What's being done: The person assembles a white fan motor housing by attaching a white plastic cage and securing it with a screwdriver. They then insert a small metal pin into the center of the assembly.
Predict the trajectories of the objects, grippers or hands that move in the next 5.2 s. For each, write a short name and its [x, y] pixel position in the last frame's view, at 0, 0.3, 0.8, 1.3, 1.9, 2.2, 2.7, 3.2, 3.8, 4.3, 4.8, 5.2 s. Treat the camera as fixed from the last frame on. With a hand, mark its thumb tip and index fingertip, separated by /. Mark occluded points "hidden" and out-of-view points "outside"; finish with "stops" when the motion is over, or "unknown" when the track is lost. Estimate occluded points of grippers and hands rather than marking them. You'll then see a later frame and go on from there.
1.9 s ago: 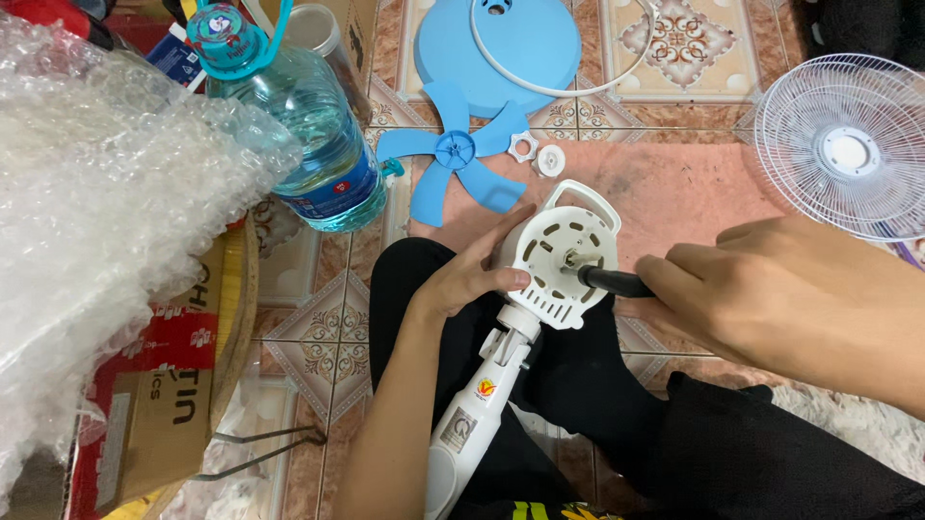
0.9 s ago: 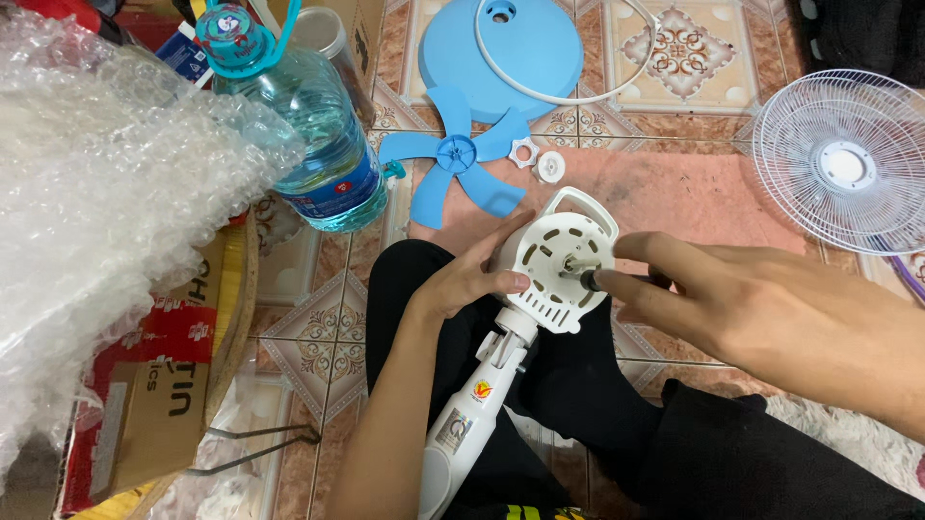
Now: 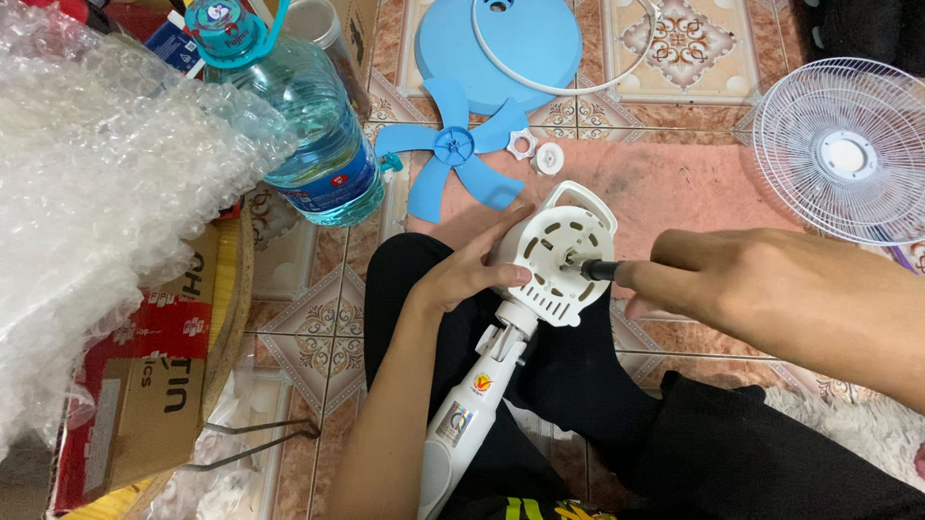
white fan motor housing with column: [546, 279] [548, 279] [553, 281] [556, 283] [562, 288] [564, 289] [564, 290] [563, 289] [566, 287] [563, 286] stops
black-handled screwdriver: [604, 270] [612, 275] [614, 272] [602, 277] [605, 285] [610, 286] [619, 287] [612, 290] [626, 291] [616, 298] [606, 292] [634, 287]
left hand: [527, 279]/[536, 217] [530, 279]/[538, 216] [535, 282]/[538, 219] [539, 283]/[536, 219] [561, 299]/[543, 220] [561, 299]/[544, 221] [564, 300]/[545, 224] [564, 301]/[547, 224] [566, 303]/[546, 223] [561, 295]/[544, 218] [553, 295]/[546, 224] [551, 291]/[543, 221]
right hand: [726, 309]/[621, 286] [739, 309]/[632, 282] [674, 294]/[607, 282] [628, 307]/[627, 291] [655, 312]/[639, 303] [620, 294]/[639, 302] [617, 302]/[647, 312] [621, 314]/[625, 315] [623, 287]/[641, 308] [647, 330]/[649, 327] [637, 307]/[628, 316] [611, 295]/[643, 309]

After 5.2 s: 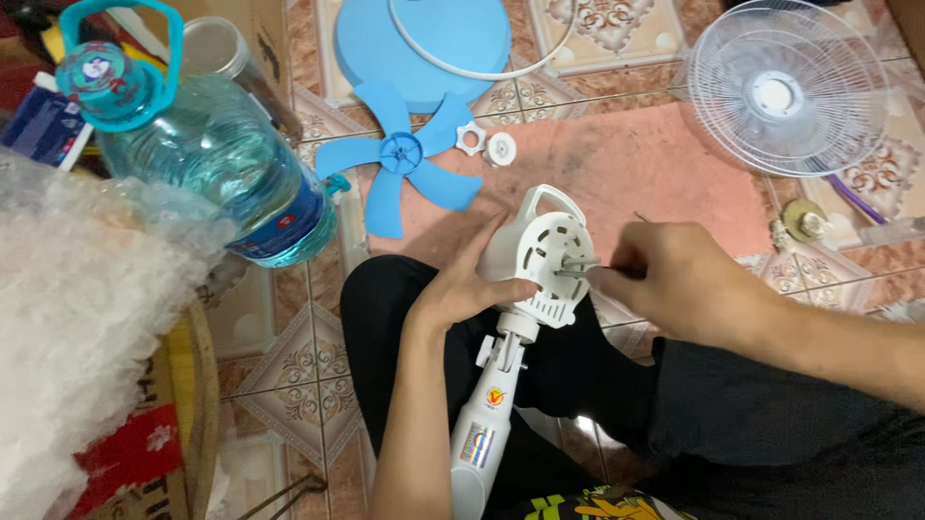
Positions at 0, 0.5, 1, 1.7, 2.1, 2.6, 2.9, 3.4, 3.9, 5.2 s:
black-handled screwdriver: [614, 272] [593, 271] [611, 269] [601, 264] [580, 267] [584, 272] [599, 263] [663, 214] [592, 226] [595, 240]
left hand: [535, 293]/[509, 219] [546, 292]/[510, 212] [548, 293]/[514, 214] [547, 296]/[511, 218] [549, 292]/[513, 213] [551, 293]/[516, 211] [548, 291]/[512, 212] [528, 283]/[527, 217] [529, 283]/[526, 216] [558, 294]/[520, 214]
right hand: [594, 284]/[628, 291] [600, 279]/[620, 288] [596, 286]/[606, 285] [594, 286]/[600, 275] [596, 285]/[601, 288] [616, 300]/[614, 300] [596, 275]/[602, 277] [645, 235]/[632, 218] [606, 249]/[621, 255] [649, 248]/[632, 248]

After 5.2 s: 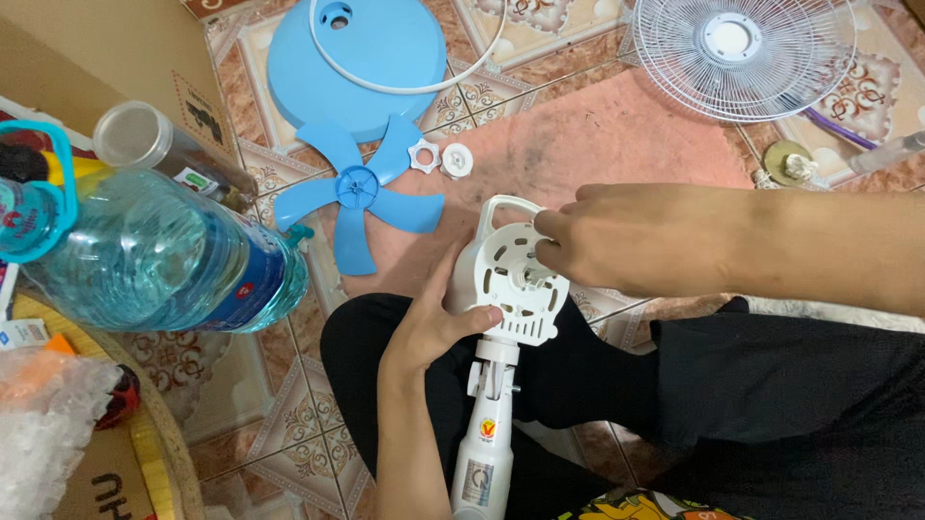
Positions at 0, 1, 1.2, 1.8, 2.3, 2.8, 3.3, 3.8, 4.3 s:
white fan motor housing with column: [512, 300] [512, 296] [511, 296] [560, 280] outside [640, 88] [657, 299] [613, 305] [562, 259]
black-handled screwdriver: [543, 256] [564, 244] [571, 247] [595, 400] [675, 258] [885, 333] [884, 480] [781, 322] [676, 188]
left hand: [516, 321]/[471, 236] [517, 320]/[469, 237] [507, 324]/[470, 235] [537, 295]/[511, 200] outside [605, 125]/[570, 87] [672, 322]/[618, 225] [597, 313]/[566, 258] [542, 267]/[527, 226]
right hand: [600, 254]/[584, 256] [572, 247]/[588, 280] [573, 252]/[605, 286] [557, 420]/[532, 392] [612, 282]/[619, 256] [807, 376]/[788, 370] [818, 510]/[787, 458] [803, 346]/[816, 379] [664, 203]/[678, 196]

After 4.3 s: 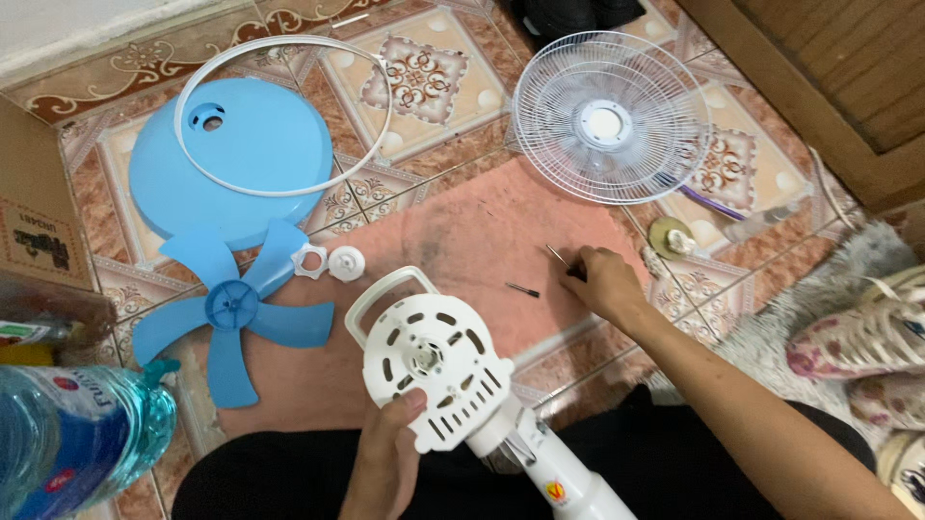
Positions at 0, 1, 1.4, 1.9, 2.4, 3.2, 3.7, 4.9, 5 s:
white fan motor housing with column: [447, 384] [448, 329] [452, 325] [441, 359] [446, 367] [507, 400] [532, 439] [523, 423] [523, 422]
left hand: [419, 404]/[411, 344] [437, 338]/[433, 317] [438, 332]/[437, 314] [407, 398]/[413, 300] [420, 404]/[416, 326] [478, 437]/[457, 336] [507, 467]/[484, 376] [502, 447]/[488, 372] [501, 447]/[487, 375]
right hand: [563, 286]/[577, 277] [492, 225]/[494, 216] [494, 321]/[485, 314] [500, 366]/[490, 358] [477, 365]/[484, 368] [591, 405]/[592, 399] [593, 446]/[589, 425] [558, 425]/[557, 423] [557, 424]/[556, 424]

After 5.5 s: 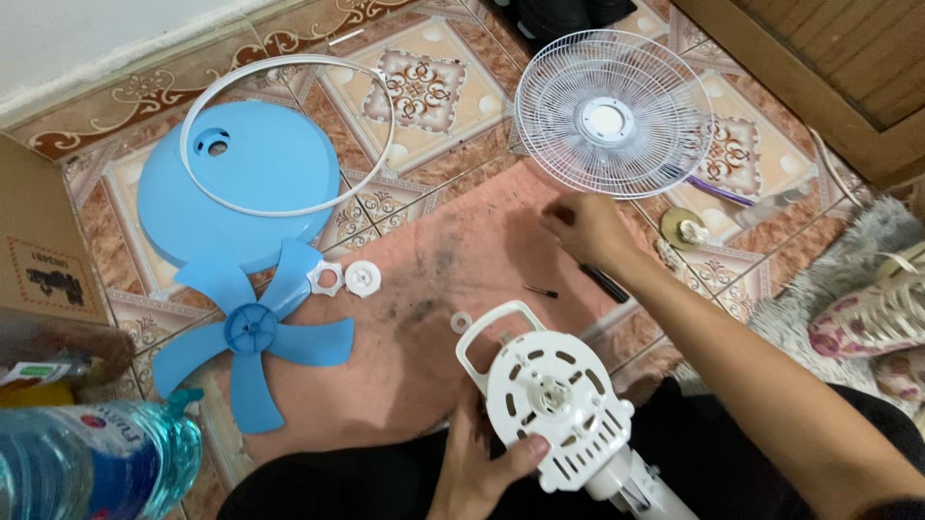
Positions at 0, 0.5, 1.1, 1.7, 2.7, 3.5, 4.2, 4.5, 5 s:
white fan motor housing with column: [564, 419] [556, 401] [560, 404] [569, 422] [561, 431] [573, 454] [571, 437] [560, 411] [549, 420]
black-handled screwdriver: [606, 282] [606, 282] [606, 282] [606, 282] [606, 282] [606, 282] [595, 272] [607, 276] [694, 315]
left hand: [540, 450]/[515, 373] [533, 437]/[501, 351] [537, 426]/[502, 351] [549, 449]/[520, 368] [548, 472]/[518, 374] [548, 499]/[508, 369] [544, 470]/[513, 362] [551, 433]/[494, 358] [536, 442]/[505, 381]
right hand: [540, 221]/[546, 230] [534, 205]/[535, 208] [541, 195]/[538, 197] [609, 494]/[593, 465] [564, 498]/[552, 471] [650, 420]/[646, 421] [609, 297]/[609, 284] [610, 303]/[623, 293] [723, 334]/[724, 313]

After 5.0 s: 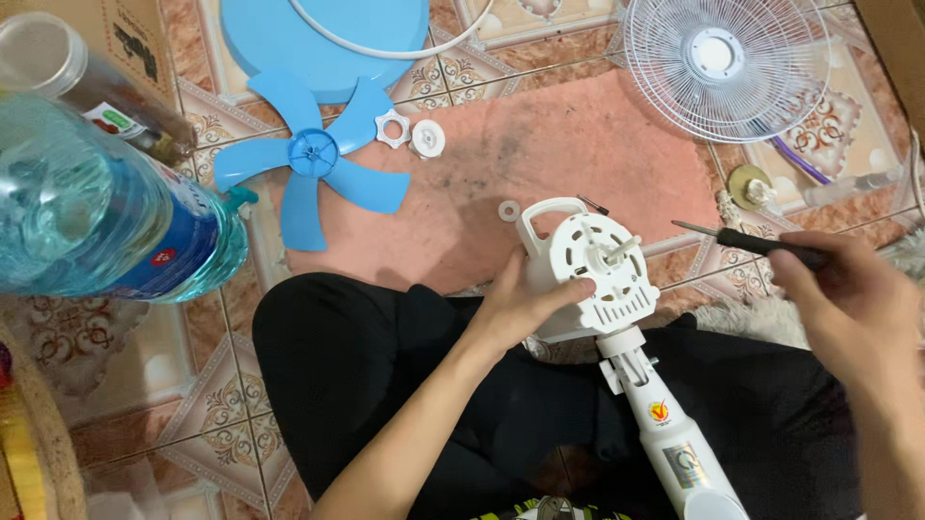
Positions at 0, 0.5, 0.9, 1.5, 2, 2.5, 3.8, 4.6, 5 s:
black-handled screwdriver: [754, 244] [671, 296] [659, 296] [646, 292] [645, 283] [642, 283] [645, 276] [655, 278] [660, 288]
right hand: [780, 262]/[788, 245] [726, 315]/[692, 289] [713, 316]/[683, 286] [703, 302]/[659, 287] [643, 287]/[645, 242] [660, 292]/[676, 266] [689, 304]/[646, 289] [670, 324]/[639, 256] [663, 321]/[634, 249]

